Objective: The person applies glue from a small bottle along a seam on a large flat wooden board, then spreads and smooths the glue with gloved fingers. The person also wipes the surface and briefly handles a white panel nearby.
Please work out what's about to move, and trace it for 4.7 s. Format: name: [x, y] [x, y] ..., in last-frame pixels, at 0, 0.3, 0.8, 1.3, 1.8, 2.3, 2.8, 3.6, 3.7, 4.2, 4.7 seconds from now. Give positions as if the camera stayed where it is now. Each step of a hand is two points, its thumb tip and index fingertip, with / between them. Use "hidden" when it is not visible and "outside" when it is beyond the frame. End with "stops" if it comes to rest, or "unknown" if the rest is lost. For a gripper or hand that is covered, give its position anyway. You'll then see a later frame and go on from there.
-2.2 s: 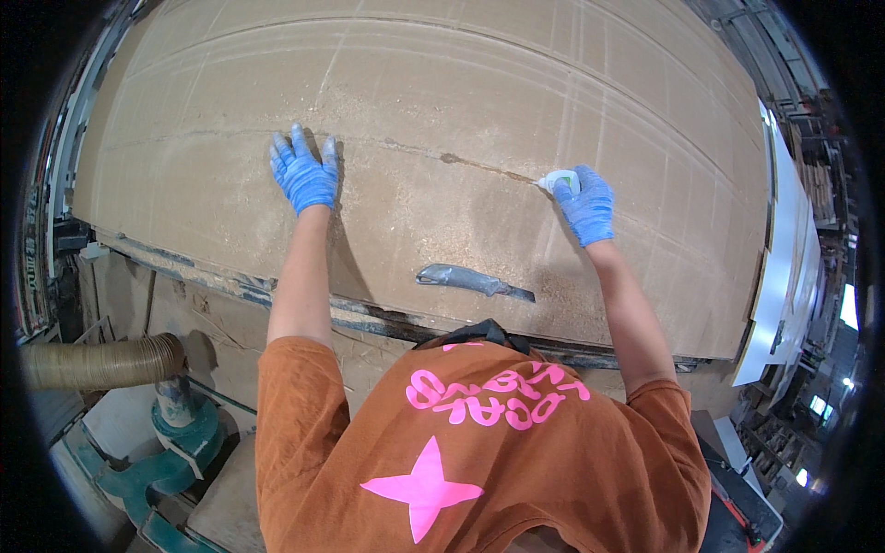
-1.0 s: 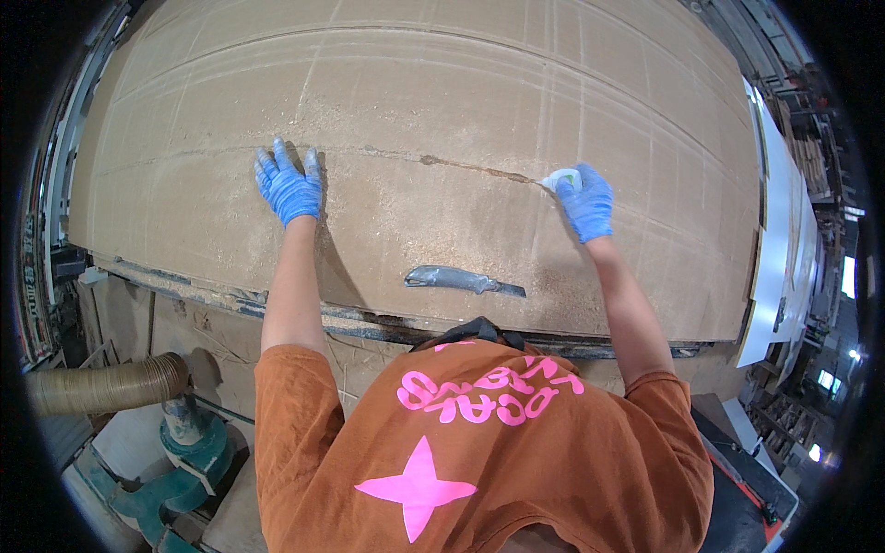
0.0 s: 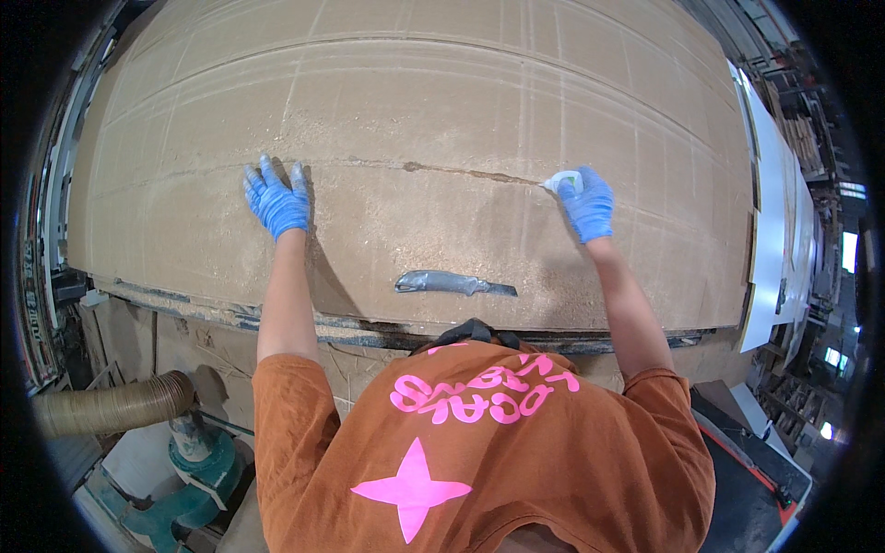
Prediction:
small white glue bottle with green label: [564, 182] [589, 188] [578, 187] [610, 194] [593, 190] [619, 197] [617, 198] [628, 201] [633, 204] [633, 204] [644, 208]
left hand: [297, 166]/[263, 156] [297, 166]/[263, 156] [296, 167]/[262, 157] [359, 165]/[324, 143] unknown
right hand: [559, 180]/[571, 179] [585, 185]/[596, 186] [576, 185]/[588, 185] [605, 189]/[616, 190] [588, 188]/[602, 183] [615, 194]/[625, 194] [614, 193]/[623, 193] [625, 198]/[634, 197] [631, 200]/[639, 199] [632, 202]/[640, 201] [643, 204]/[651, 203]

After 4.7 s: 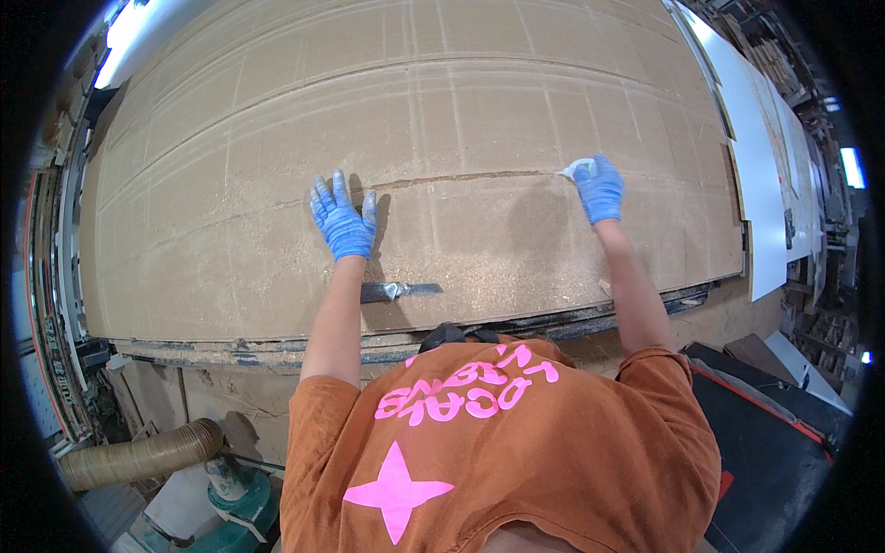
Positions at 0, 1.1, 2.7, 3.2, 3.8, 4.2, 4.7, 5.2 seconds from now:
right hand: [577, 165]/[589, 162] [597, 168]/[603, 164] [586, 171]/[598, 166] [587, 171]/[597, 167] [590, 170]/[598, 168] [581, 169]/[587, 166] [563, 169]/[575, 163] [567, 168]/[582, 163]

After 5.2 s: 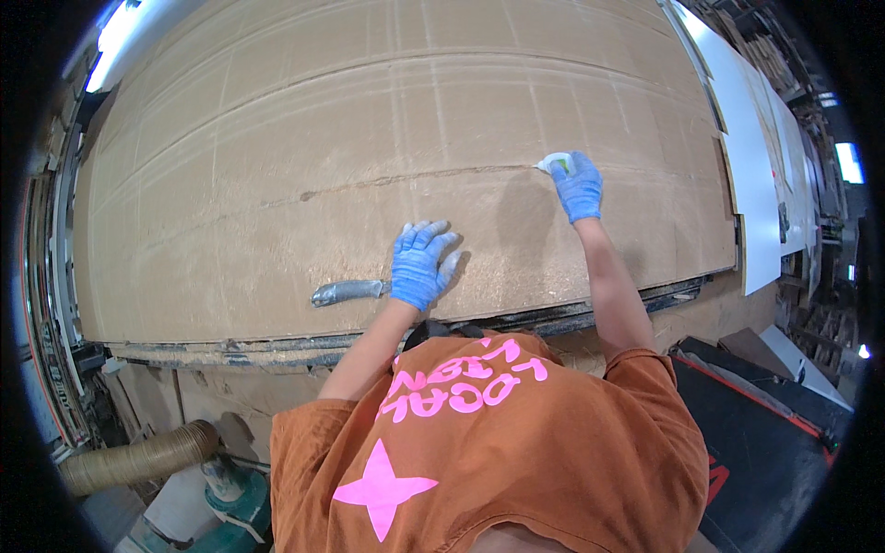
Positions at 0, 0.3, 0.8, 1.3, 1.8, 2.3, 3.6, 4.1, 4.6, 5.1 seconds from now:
small white glue bottle with green label: [557, 163] [562, 164] [573, 167] [580, 167] [585, 168] [624, 228] [671, 415] [714, 416] [700, 384] hidden
left hand: [455, 256]/[454, 237] [454, 255]/[453, 236] [453, 256]/[453, 236] [451, 254]/[449, 236] [452, 253]/[449, 236] [455, 258]/[456, 242] [665, 389]/[667, 385] [712, 350]/[711, 347] [749, 329]/[747, 328] [775, 303]/[773, 302]
right hand: [551, 162]/[566, 156] [556, 165]/[570, 159] [569, 165]/[583, 161] [575, 167]/[591, 161] [583, 170]/[594, 167] [631, 234]/[627, 225] [674, 417]/[672, 417] [716, 420]/[714, 415] [707, 397]/[703, 401] [742, 329]/[740, 329]

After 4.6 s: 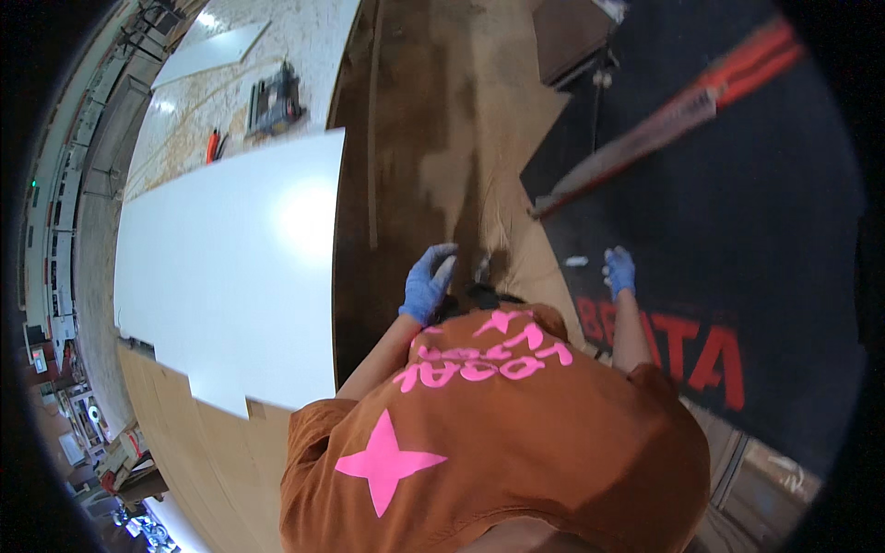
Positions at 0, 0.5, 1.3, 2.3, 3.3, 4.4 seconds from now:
left hand: [453, 261]/[455, 251] [444, 81]/[444, 79] outside outside outside outside
right hand: [605, 254]/[613, 250] [512, 126]/[512, 124] [515, 11]/[516, 14] outside outside outside

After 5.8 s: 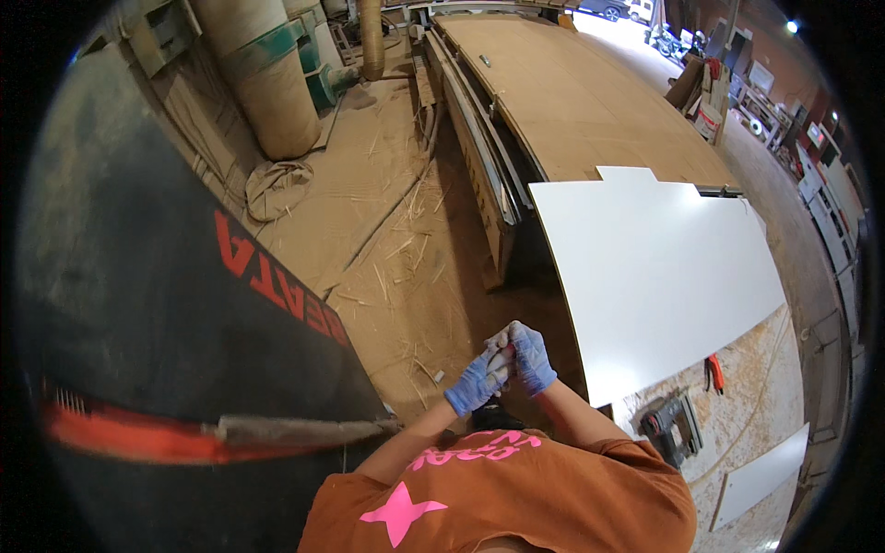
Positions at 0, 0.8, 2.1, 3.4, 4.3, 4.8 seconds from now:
small white glue bottle: [501, 359] [421, 173] [426, 77] [477, 91] [476, 95] [472, 86]
grey utility knife: [485, 61] [485, 61] [486, 58] [481, 80] stops
left hand: [507, 371]/[508, 341] [427, 172]/[428, 166] [430, 72]/[433, 80] [479, 89]/[479, 94] [479, 91]/[480, 97] [476, 84]/[477, 89]
right hand: [516, 326]/[497, 341] [428, 126]/[423, 136] [491, 70]/[493, 71] [480, 84]/[488, 87] stops

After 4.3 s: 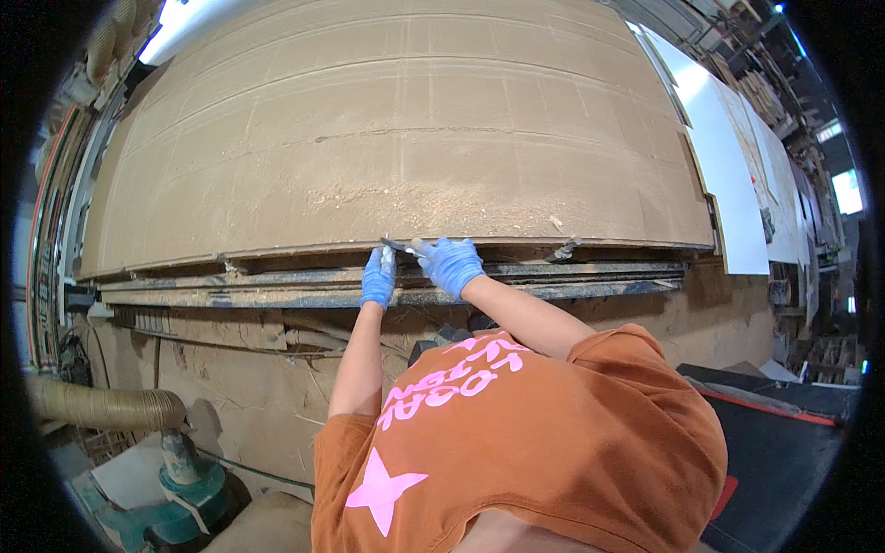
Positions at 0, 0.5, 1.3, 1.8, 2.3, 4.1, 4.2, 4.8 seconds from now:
small white glue bottle: [387, 259] [384, 264] [531, 215] [602, 166] [532, 143] [544, 137] stops
grey utility knife: [412, 250] [420, 243] [461, 208] stops
left hand: [390, 251]/[386, 250] [387, 254]/[391, 255] [526, 211]/[518, 194] [387, 209]/[365, 200] [377, 217]/[358, 210] stops
right hand: [423, 261]/[419, 243] [423, 253]/[423, 238] [537, 221]/[523, 216] [605, 167]/[602, 166] [534, 144]/[534, 142] [540, 138]/[547, 134] [543, 139]/[550, 135] [548, 141]/[554, 137]

